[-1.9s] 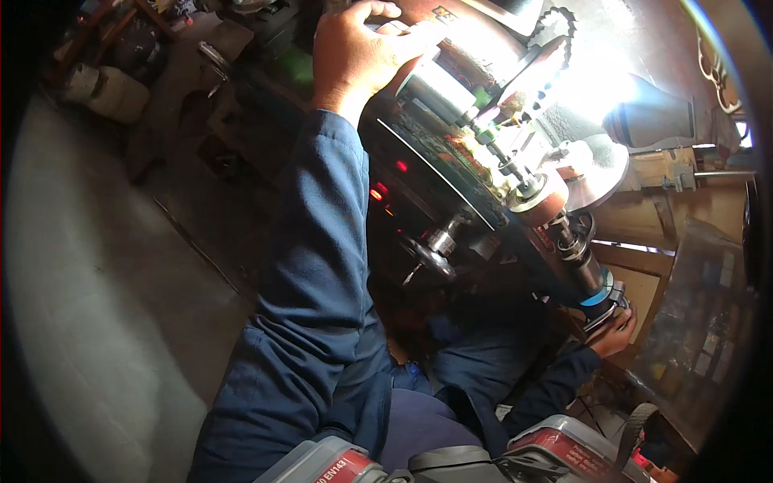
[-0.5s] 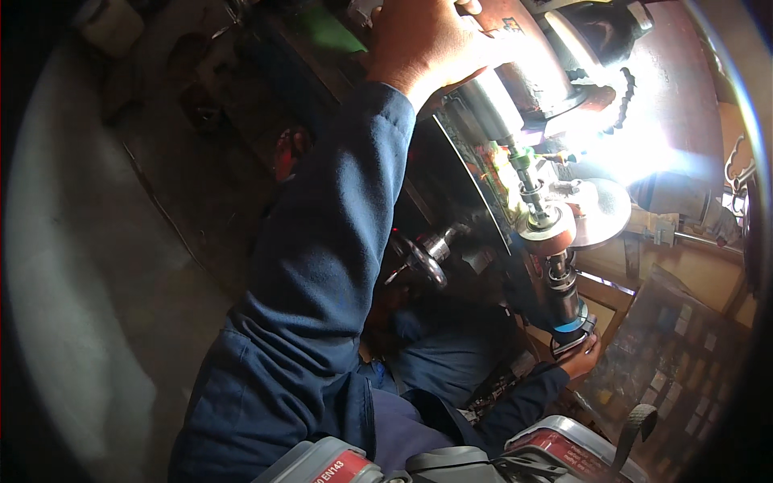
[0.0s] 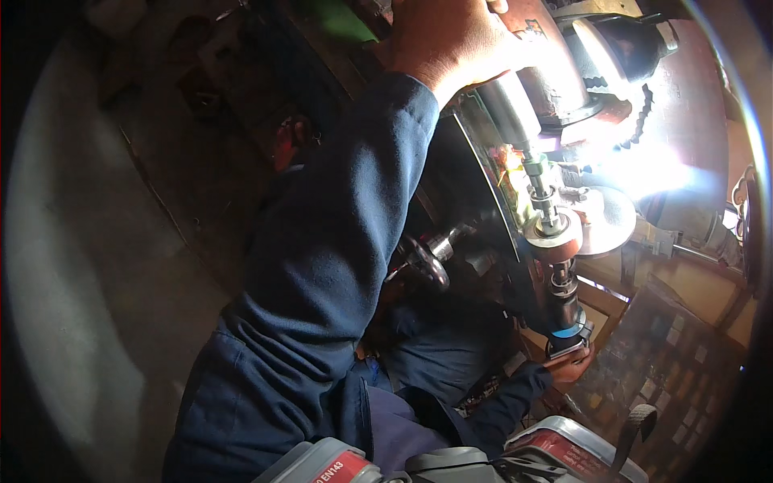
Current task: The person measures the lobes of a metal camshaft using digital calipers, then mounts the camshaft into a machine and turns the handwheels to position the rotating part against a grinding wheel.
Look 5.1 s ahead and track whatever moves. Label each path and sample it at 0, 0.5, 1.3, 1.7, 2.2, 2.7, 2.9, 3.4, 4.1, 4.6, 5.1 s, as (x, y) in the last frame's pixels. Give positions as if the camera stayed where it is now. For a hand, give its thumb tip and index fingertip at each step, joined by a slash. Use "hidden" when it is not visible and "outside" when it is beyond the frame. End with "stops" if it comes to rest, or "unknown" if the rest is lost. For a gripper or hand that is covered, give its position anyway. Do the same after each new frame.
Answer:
metal camshaft: (545, 204) (547, 203) (551, 208) (551, 204) (550, 208) (553, 211) (548, 201) (553, 204) (555, 203) (554, 209) (534, 190)
left hand: (506, 13)/(496, 13) (510, 17)/(494, 14) (512, 21)/(489, 16) (505, 17)/(489, 5) (508, 18)/(489, 3) (516, 30)/(497, 13) (507, 19)/(486, 1) (500, 15)/outside (513, 10)/(484, 3) (517, 11)/(494, 3) (516, 17)/(494, 4)

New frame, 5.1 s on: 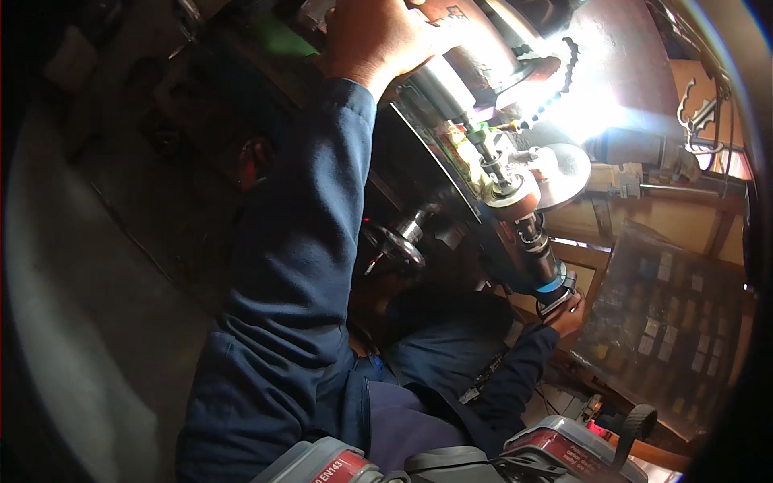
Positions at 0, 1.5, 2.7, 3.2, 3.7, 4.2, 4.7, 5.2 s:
metal camshaft: (495, 167) (432, 149) (418, 146) (413, 144) (424, 145) (413, 144) (397, 144) (417, 143)
left hand: (439, 12)/(418, 4) (405, 18)/outside (407, 9)/outside stops
right hand: (580, 294)/(579, 292) (571, 299)/(572, 293) (565, 301)/(567, 297) (564, 294)/(564, 291) (566, 306)/(566, 303) (549, 321)/(560, 321) (541, 318)/(553, 324) (563, 309)/(566, 305)

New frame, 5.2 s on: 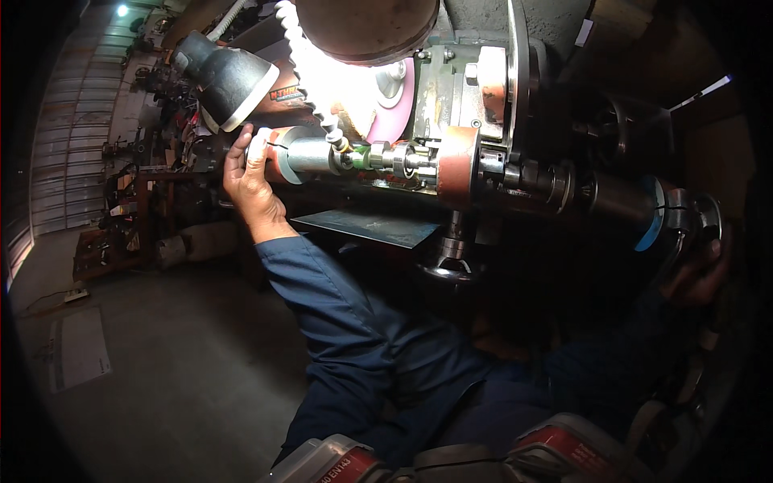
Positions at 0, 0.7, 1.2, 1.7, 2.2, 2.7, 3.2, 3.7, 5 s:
chrome spindle handwheel: (708, 229) (715, 235) (711, 228) (711, 231) (713, 231) (713, 226) (712, 231) (714, 229) (710, 204)
metal camshaft: (411, 161) (418, 162) (423, 154) (437, 151) (448, 145) (468, 133) (467, 135) (474, 128) (492, 106)
left hand: (259, 138)/(253, 132) (261, 138)/(256, 132) (267, 134)/(253, 127) (267, 138)/(255, 130) (271, 135)/(260, 127) (275, 130)/(260, 124) (274, 130)/(262, 124) (275, 129)/(261, 123) (281, 129)/(264, 127)
right hand: (717, 239)/(723, 223) (709, 268)/(729, 266) (716, 252)/(728, 239) (716, 259)/(727, 246) (717, 256)/(729, 243) (724, 242)/(732, 228) (721, 255)/(733, 242) (724, 257)/(736, 242) (711, 165)/(724, 162)

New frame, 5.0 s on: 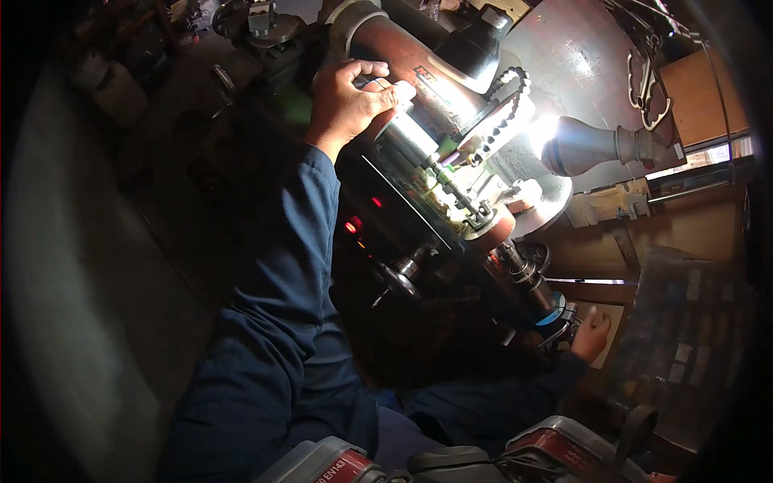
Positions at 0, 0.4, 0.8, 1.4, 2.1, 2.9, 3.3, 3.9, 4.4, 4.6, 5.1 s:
metal camshaft: (464, 198) (480, 208) (489, 212) (496, 213) (457, 190) (428, 190) (415, 185) (424, 189) (419, 189) (415, 188) (403, 186)
left hand: (389, 89)/(375, 70) (404, 91)/(389, 74) (406, 90)/(391, 71) (405, 92)/(392, 72) (396, 89)/(386, 77) (386, 89)/(384, 75) (385, 82)/(381, 72) (380, 78)/(377, 67) stops
right hand: (584, 309)/(592, 313) (589, 327)/(591, 325) (584, 319)/(581, 321) (583, 314)/(578, 321) (579, 351)/(592, 357) (582, 337)/(588, 330) (580, 324)/(583, 320) (573, 348)/(577, 345) (573, 347)/(576, 344) (575, 342)/(576, 341) (576, 331)/(579, 330)

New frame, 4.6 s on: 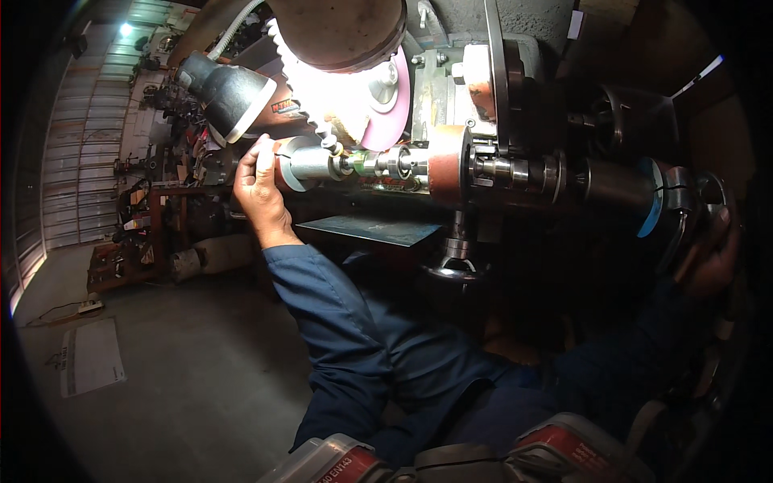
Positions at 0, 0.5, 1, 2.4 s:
right hand: (722, 210)/(724, 202) (718, 184)/(722, 174) (721, 219)/(724, 212) (717, 183)/(722, 174)

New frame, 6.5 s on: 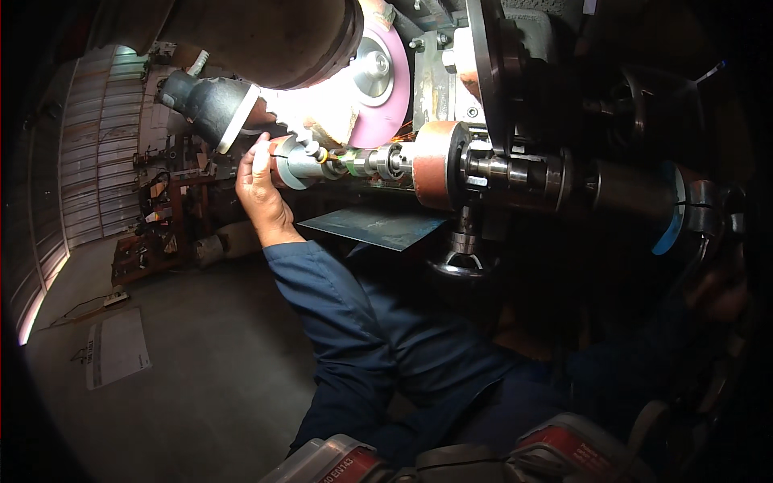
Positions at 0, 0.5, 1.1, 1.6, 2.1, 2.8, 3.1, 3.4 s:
metal camshaft: hidden hidden (413, 152) (427, 148) (439, 141) (477, 114) (476, 108) (499, 100)

